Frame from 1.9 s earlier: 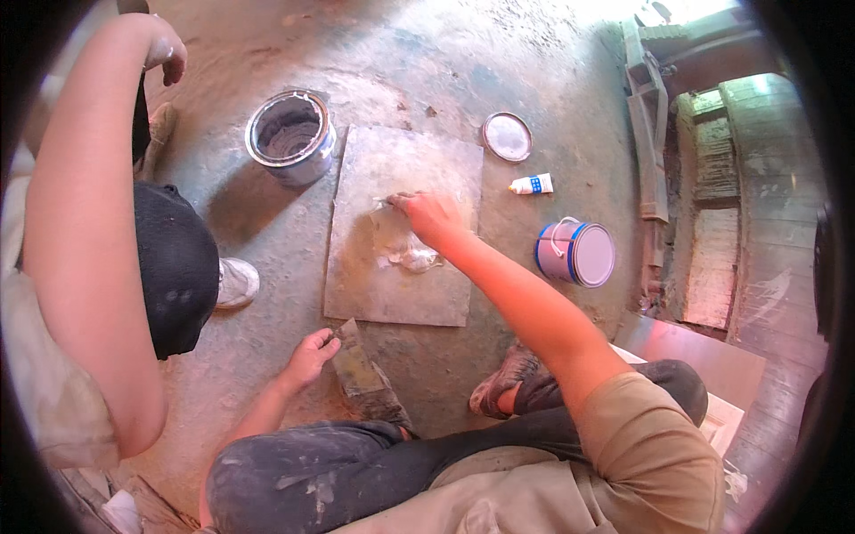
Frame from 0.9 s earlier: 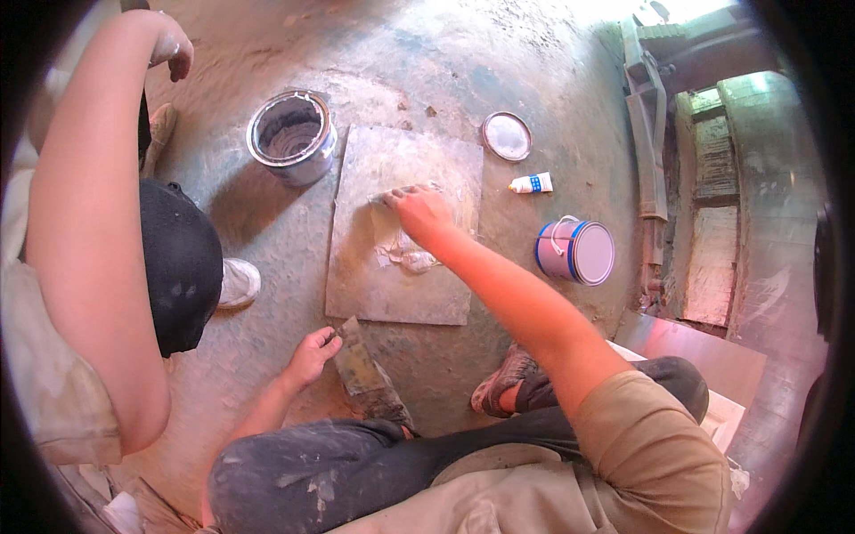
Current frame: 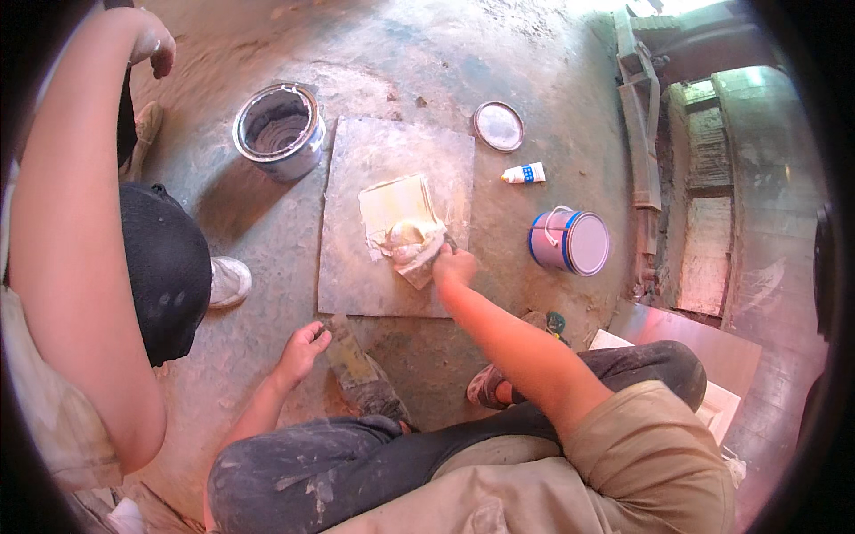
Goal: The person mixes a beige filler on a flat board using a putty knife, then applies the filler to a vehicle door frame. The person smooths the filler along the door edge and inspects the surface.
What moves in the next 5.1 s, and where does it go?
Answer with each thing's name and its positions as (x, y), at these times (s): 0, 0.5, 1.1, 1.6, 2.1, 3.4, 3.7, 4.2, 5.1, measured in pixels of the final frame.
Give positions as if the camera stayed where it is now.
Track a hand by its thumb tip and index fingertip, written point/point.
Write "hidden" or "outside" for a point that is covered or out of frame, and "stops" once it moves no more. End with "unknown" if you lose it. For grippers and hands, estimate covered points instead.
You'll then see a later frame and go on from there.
filler-coated putty knife: (423, 260) (399, 173) (405, 182) (398, 184) (397, 203) (430, 182) (376, 173) (376, 192) (396, 202)
stained wide metal scraper: (347, 352) (346, 350) (346, 347) (344, 341) hidden (328, 367) (330, 358) (340, 343) (341, 338)
left hand: (327, 331)/(328, 323) (326, 335)/(331, 329) (326, 329)/(322, 319) (333, 325)/(335, 320) (295, 316)/(292, 297) (303, 345)/(310, 338) (306, 342)/(312, 335) (318, 335)/(325, 328) (320, 327)/(331, 323)
right hand: (444, 243)/(446, 255) (420, 195)/(414, 181) (396, 203)/(387, 190) (394, 204)/(387, 192) (393, 218)/(395, 218) (431, 169)/(436, 170) (379, 173)/(379, 170) (396, 190)/(390, 188) (405, 219)/(389, 208)

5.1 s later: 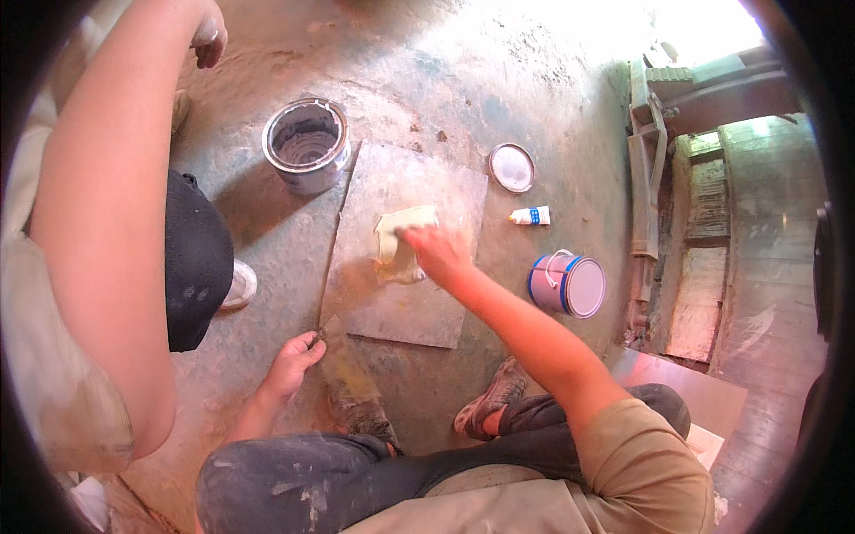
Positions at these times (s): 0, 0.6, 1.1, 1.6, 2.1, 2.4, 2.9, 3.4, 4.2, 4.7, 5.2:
filler-coated putty knife: (409, 231) (415, 210) (453, 264) (424, 244) (416, 234) (414, 213) (410, 232) (406, 236) (418, 257) (453, 282) (449, 228)
stained wide metal scraper: (341, 355) (347, 365) (348, 367) (345, 367) (345, 366) (347, 368) (347, 370) (346, 374) stops
left hand: (322, 342)/(332, 340) (326, 349)/(331, 342) (333, 350)/(341, 348) (330, 353)/(336, 350) (331, 354)/(339, 349) (335, 354)/(341, 349) (333, 353)/(335, 345) (332, 358)/(341, 354) (327, 353)/(333, 349) (330, 351)/(336, 349) (323, 356)/(329, 351)
right hand: (415, 248)/(401, 235) (414, 230)/(398, 219) (462, 250)/(466, 260) (442, 233)/(442, 245) (409, 254)/(400, 241) (420, 234)/(409, 224) (423, 242)/(414, 235) (417, 252)/(405, 236) (406, 268)/(401, 254) (473, 272)/(477, 285) (463, 209)/(464, 215)

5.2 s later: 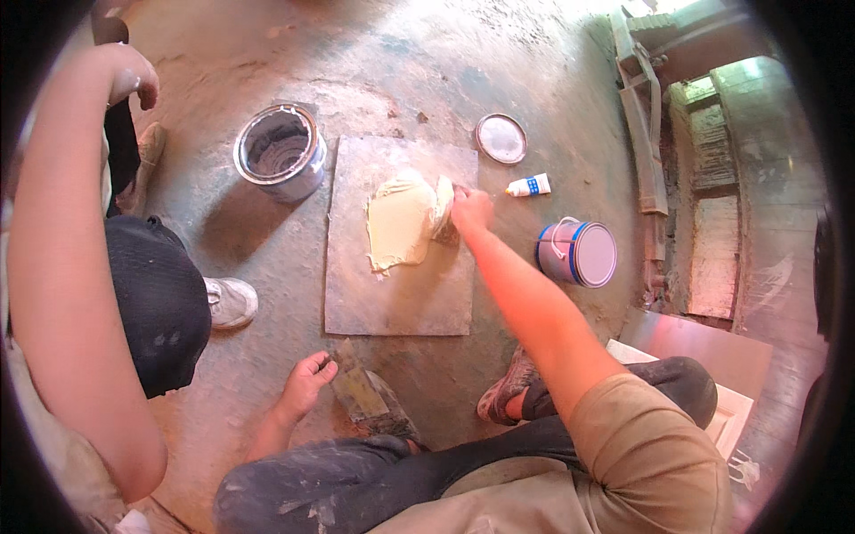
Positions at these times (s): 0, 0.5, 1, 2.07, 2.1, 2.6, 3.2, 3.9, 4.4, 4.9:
filler-coated putty knife: (445, 210) (371, 207) (404, 255) (419, 253) (413, 248) (416, 244) (395, 215) (458, 254) (415, 230) (409, 229)
right hand: (456, 188)/(458, 194) (360, 203)/(362, 196) (395, 240)/(394, 235) (418, 260)/(409, 251) (417, 256)/(408, 247) (419, 256)/(408, 249) (404, 237)/(393, 228) (473, 242)/(475, 255) (432, 211)/(434, 219) (403, 252)/(391, 236)

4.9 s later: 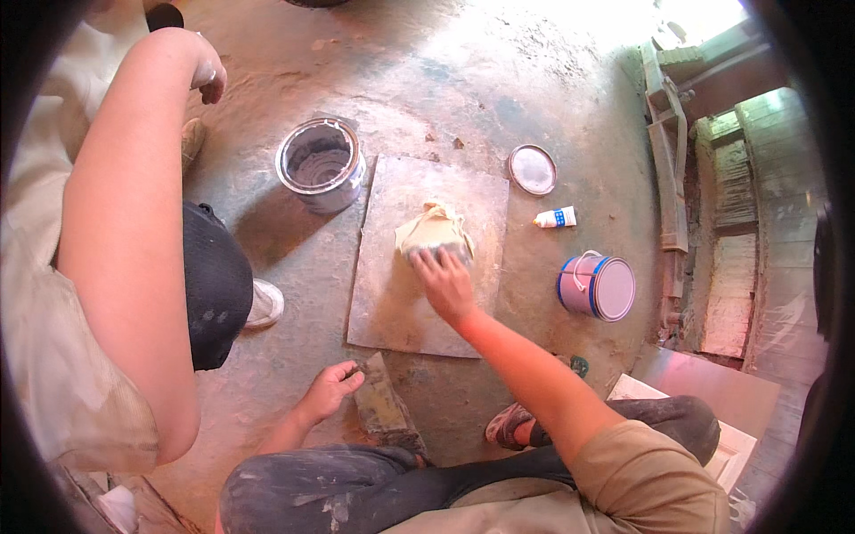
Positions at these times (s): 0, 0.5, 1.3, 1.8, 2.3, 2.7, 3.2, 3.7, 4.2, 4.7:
filler-coated putty knife: (437, 251) (434, 235) (438, 265) (436, 284) (435, 278) (478, 278) (439, 195) (424, 240) (439, 258) (439, 262)
right hand: (430, 273)/(419, 256) (430, 252)/(421, 240) (444, 276)/(426, 263) (436, 295)/(423, 282) (440, 282)/(435, 272) (495, 260)/(495, 268) (433, 191)/(435, 192) (427, 232)/(423, 228) (435, 265)/(435, 262) (440, 272)/(435, 267)

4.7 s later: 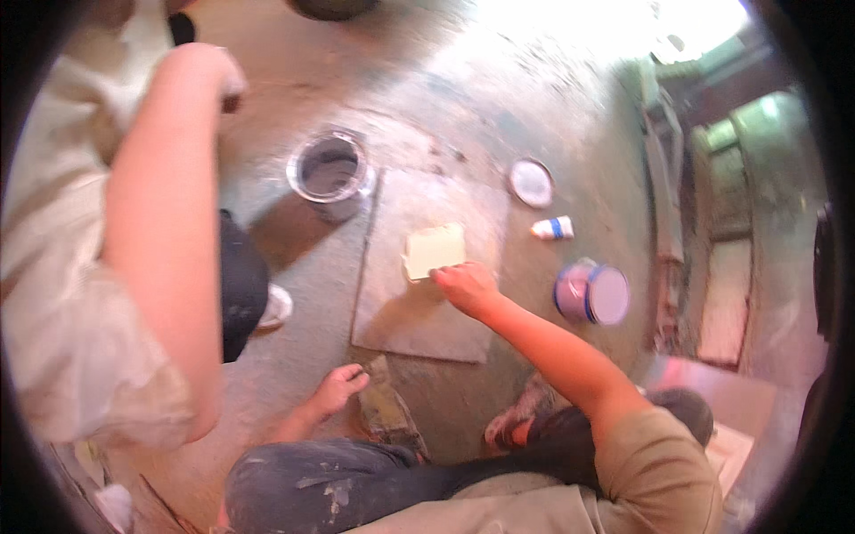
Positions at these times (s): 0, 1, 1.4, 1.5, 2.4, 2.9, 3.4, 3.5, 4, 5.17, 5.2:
filler-coated putty knife: (445, 271) (449, 277) (440, 251) (447, 269) (451, 324) (448, 254) (444, 277) (442, 292) (444, 281) (436, 272) (432, 258)
right hand: (446, 280)/(441, 276) (448, 283)/(442, 278) (437, 271)/(430, 259) (443, 282)/(438, 272) (471, 315)/(465, 324) (469, 238)/(468, 242) (436, 293)/(424, 280) (440, 302)/(427, 290) (439, 295)/(427, 283) (433, 283)/(427, 272) (434, 270)/(427, 260)

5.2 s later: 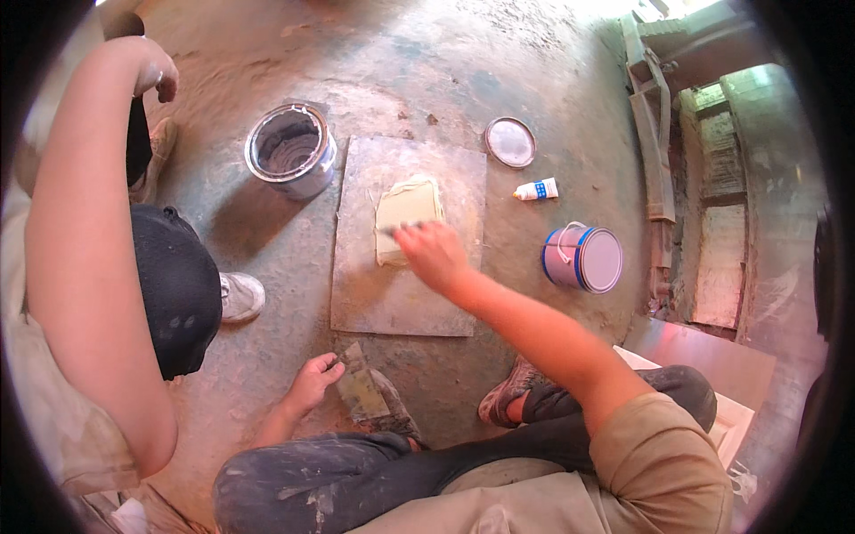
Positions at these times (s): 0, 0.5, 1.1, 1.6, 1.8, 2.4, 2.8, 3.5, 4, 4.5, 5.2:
filler-coated putty knife: (403, 228) (411, 236) (446, 222) (384, 176) (367, 215) (402, 206) (407, 205) (413, 218) (456, 255) (424, 220) (406, 259)
right hand: (408, 242)/(398, 231) (430, 240)/(427, 236) (460, 201)/(463, 207) (382, 173)/(384, 169) (360, 211)/(358, 207) (403, 226)/(390, 222) (410, 225)/(401, 218) (408, 239)/(397, 227) (471, 238)/(474, 251) (444, 202)/(448, 210) (421, 258)/(411, 253)

